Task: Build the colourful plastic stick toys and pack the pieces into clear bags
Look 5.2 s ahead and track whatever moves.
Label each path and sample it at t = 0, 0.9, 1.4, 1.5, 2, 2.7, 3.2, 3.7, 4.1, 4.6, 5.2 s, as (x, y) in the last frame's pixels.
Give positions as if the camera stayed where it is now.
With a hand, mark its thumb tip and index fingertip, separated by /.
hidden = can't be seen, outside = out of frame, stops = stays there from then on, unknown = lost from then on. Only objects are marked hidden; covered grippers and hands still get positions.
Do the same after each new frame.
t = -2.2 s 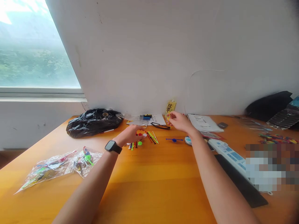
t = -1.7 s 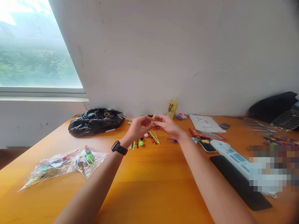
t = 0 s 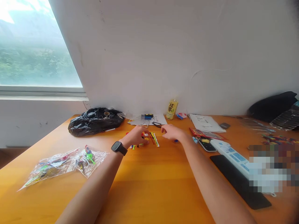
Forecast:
blue plastic arrow stick: (176, 141) (156, 120) (153, 121) (152, 121) (152, 135) (151, 140) stops
blue plastic disc: hidden (155, 123) (152, 123) (151, 123) hidden hidden (147, 143) stops
small clear plastic bag: (89, 161) (89, 161) (89, 161) (89, 161) (89, 161) (89, 161) (89, 161) (102, 168) (132, 189) (168, 164) (171, 159)
white plastic arrow stick: hidden hidden hidden hidden hidden hidden hidden hidden hidden (166, 168) (167, 161)
green arrow spinner with disc: (89, 157) (89, 157) (89, 157) (89, 157) (89, 157) (89, 157) (94, 159) (98, 162) (130, 166) (173, 171) (172, 166)
left hand: (148, 141)/(150, 137) (156, 125)/(154, 123) (155, 127)/(153, 126) (154, 128)/(153, 127) (152, 145)/(151, 144) (147, 142)/(151, 136) (135, 123)/(132, 125) (126, 102)/(122, 107) (137, 108)/(133, 116) (161, 163)/(159, 153) (166, 176)/(161, 177)
right hand: (164, 138)/(162, 134) (154, 127)/(152, 122) (153, 127)/(152, 124) (153, 127)/(152, 125) (153, 135)/(152, 134) (150, 140)/(150, 137) (151, 130)/(149, 130) (103, 183)/(105, 175) (116, 189)/(125, 172) (169, 137)/(169, 148) (178, 136)/(175, 144)

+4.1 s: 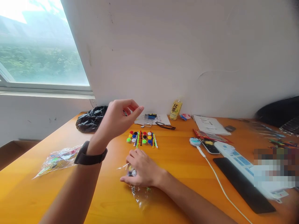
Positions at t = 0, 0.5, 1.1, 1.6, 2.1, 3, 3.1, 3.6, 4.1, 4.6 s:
small clear plastic bag: (137, 184) (171, 162) (174, 159) (170, 155) (173, 131) (143, 120) (143, 120) hidden hidden hidden
black plastic arrow stick: hidden hidden (168, 154) (156, 172) (139, 196) (140, 194) (143, 194) (139, 187) (156, 177) (169, 143)
black plastic disc: hidden hidden hidden hidden hidden hidden hidden (141, 182) (157, 174) (170, 143)
yellow plastic arrow stick: hidden hidden hidden hidden hidden hidden hidden (148, 178) (169, 175) hidden
white plastic arrow stick: hidden (169, 167) (169, 161) (165, 158) (157, 185) (154, 188) (155, 187) hidden hidden hidden
white plastic disc: hidden (170, 162) (171, 157) (169, 152) (164, 161) (154, 179) (152, 181) hidden hidden hidden
red plastic arrow stick: hidden hidden hidden hidden (161, 167) (155, 169) (154, 170) (151, 171) hidden hidden
green arrow spinner with disc: (134, 163) (176, 170) (176, 166) (175, 167) (168, 199) (161, 181) (160, 178) (170, 169) (178, 162) (186, 138)
blue arrow spinner with disc: hidden hidden hidden hidden (167, 178) (156, 184) (155, 178) (155, 178) hidden hidden
left hand: (143, 108)/(139, 116) (164, 162)/(163, 152) (169, 174)/(164, 175) (163, 166)/(155, 156) (169, 189)/(166, 152) (156, 171)/(167, 165) (155, 164)/(163, 159) (140, 146)/(144, 146) (142, 145)/(145, 146) (147, 150)/(151, 149)
right hand: (121, 184)/(129, 168) (172, 137)/(172, 148) (182, 137)/(178, 144) (179, 137)/(178, 144) (180, 124)/(176, 128) (148, 125)/(147, 123) (149, 145)/(148, 138) (143, 200)/(139, 172) (167, 185)/(160, 170) (172, 141)/(170, 140)

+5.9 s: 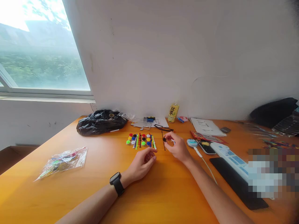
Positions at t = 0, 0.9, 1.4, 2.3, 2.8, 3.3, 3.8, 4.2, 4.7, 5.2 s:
black plastic arrow stick: (164, 140) (153, 150) (156, 149) hidden hidden (161, 147) (162, 143) (162, 140) (164, 140) (165, 139)
black plastic disc: (164, 139) (153, 148) (152, 155) (161, 142) (162, 142) (158, 137) stops
left hand: (156, 157)/(158, 154) (153, 151)/(153, 146) (156, 156)/(155, 155) (152, 152)/(151, 150) (154, 160)/(156, 160) (154, 162)/(156, 163) stops
right hand: (166, 141)/(165, 140) (153, 148)/(152, 147) (156, 152)/(154, 151) (161, 141)/(163, 143) (165, 144)/(166, 146) (162, 147)/(160, 142) (160, 145)/(158, 139) (164, 142)/(160, 141) (165, 142)/(163, 142) (171, 139)/(169, 136)

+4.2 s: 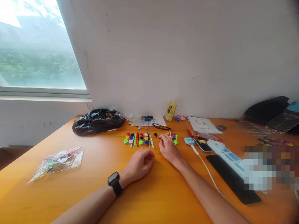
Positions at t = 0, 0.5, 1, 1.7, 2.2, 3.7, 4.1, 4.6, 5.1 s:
black plastic arrow stick: (160, 139) (161, 138) (163, 137) (163, 137) (163, 137) (163, 137) (169, 135) (171, 139) (171, 139)
yellow plastic arrow stick: (168, 135) (168, 135) (168, 134) (170, 134) (156, 139) (164, 140) (167, 141) (171, 143) (171, 143)
yellow plastic disc: hidden hidden hidden hidden (156, 138) hidden (158, 163) (157, 158) (159, 143)
left hand: (151, 161)/(153, 161) (152, 162)/(154, 162) (152, 162)/(155, 162) (152, 162)/(155, 163) (150, 151)/(150, 145) (153, 163)/(152, 161) (157, 166)/(156, 164) (153, 163)/(152, 165) (154, 163)/(152, 165)
right hand: (162, 141)/(158, 139) (163, 140)/(161, 140) (169, 138)/(167, 134) (169, 139)/(168, 138) (156, 139)/(159, 139) (167, 142)/(164, 141) (168, 142)/(166, 143) (158, 159)/(158, 157) (163, 144)/(161, 145)

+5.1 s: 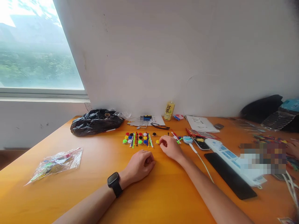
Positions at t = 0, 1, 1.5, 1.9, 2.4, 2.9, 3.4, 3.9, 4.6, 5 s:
yellow plastic disc: (158, 142) (154, 138) stops
white plastic arrow stick: (175, 136) (175, 136) (175, 136) (174, 135) (167, 130) (153, 151) (154, 155) (158, 163) (159, 165) (170, 155)
white plastic disc: hidden hidden hidden hidden hidden (151, 150) (152, 154) hidden hidden (154, 160)
left hand: (152, 163)/(151, 164) (153, 162)/(151, 165) (152, 163)/(151, 164) (153, 162)/(151, 164) (151, 157)/(152, 153) (153, 151)/(151, 151) (155, 157)/(154, 156) (154, 168)/(151, 167) (152, 169)/(151, 168) (155, 163)/(154, 162)
right hand: (162, 143)/(160, 145) (155, 145)/(154, 134) (156, 144)/(155, 141) (173, 134)/(172, 135) (167, 133)/(166, 133) (151, 150)/(150, 147) (154, 155)/(152, 152) (157, 164)/(153, 161) (154, 165)/(152, 164) (165, 148)/(164, 147)

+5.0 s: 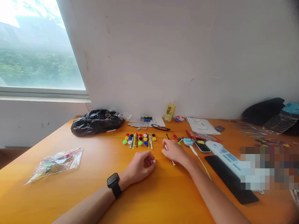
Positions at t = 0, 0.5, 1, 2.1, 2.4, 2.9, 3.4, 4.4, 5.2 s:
white plastic disc: (154, 161) (152, 153) (158, 146) hidden hidden hidden (155, 143) stops
red plastic arrow stick: (175, 136) (175, 136) (175, 136) (175, 136) (175, 136) (175, 136) (168, 140) (151, 149) (164, 136)
red plastic disc: (175, 136) (175, 136) (175, 136) (175, 136) (175, 136) (175, 136) (167, 140) (150, 150) (153, 159)
left hand: (156, 164)/(154, 163) (152, 157)/(152, 154) (154, 162)/(153, 149) (153, 165)/(155, 167) (153, 165)/(156, 167) (153, 165)/(156, 167) (154, 165)/(156, 167) (151, 151)/(152, 150) (154, 164)/(153, 162)
right hand: (165, 150)/(164, 148) (154, 156)/(154, 155) (158, 148)/(160, 148) (153, 144)/(152, 136) (154, 144)/(152, 136) (155, 143)/(153, 134) (174, 136)/(172, 136) (150, 154)/(149, 151) (163, 139)/(160, 135)

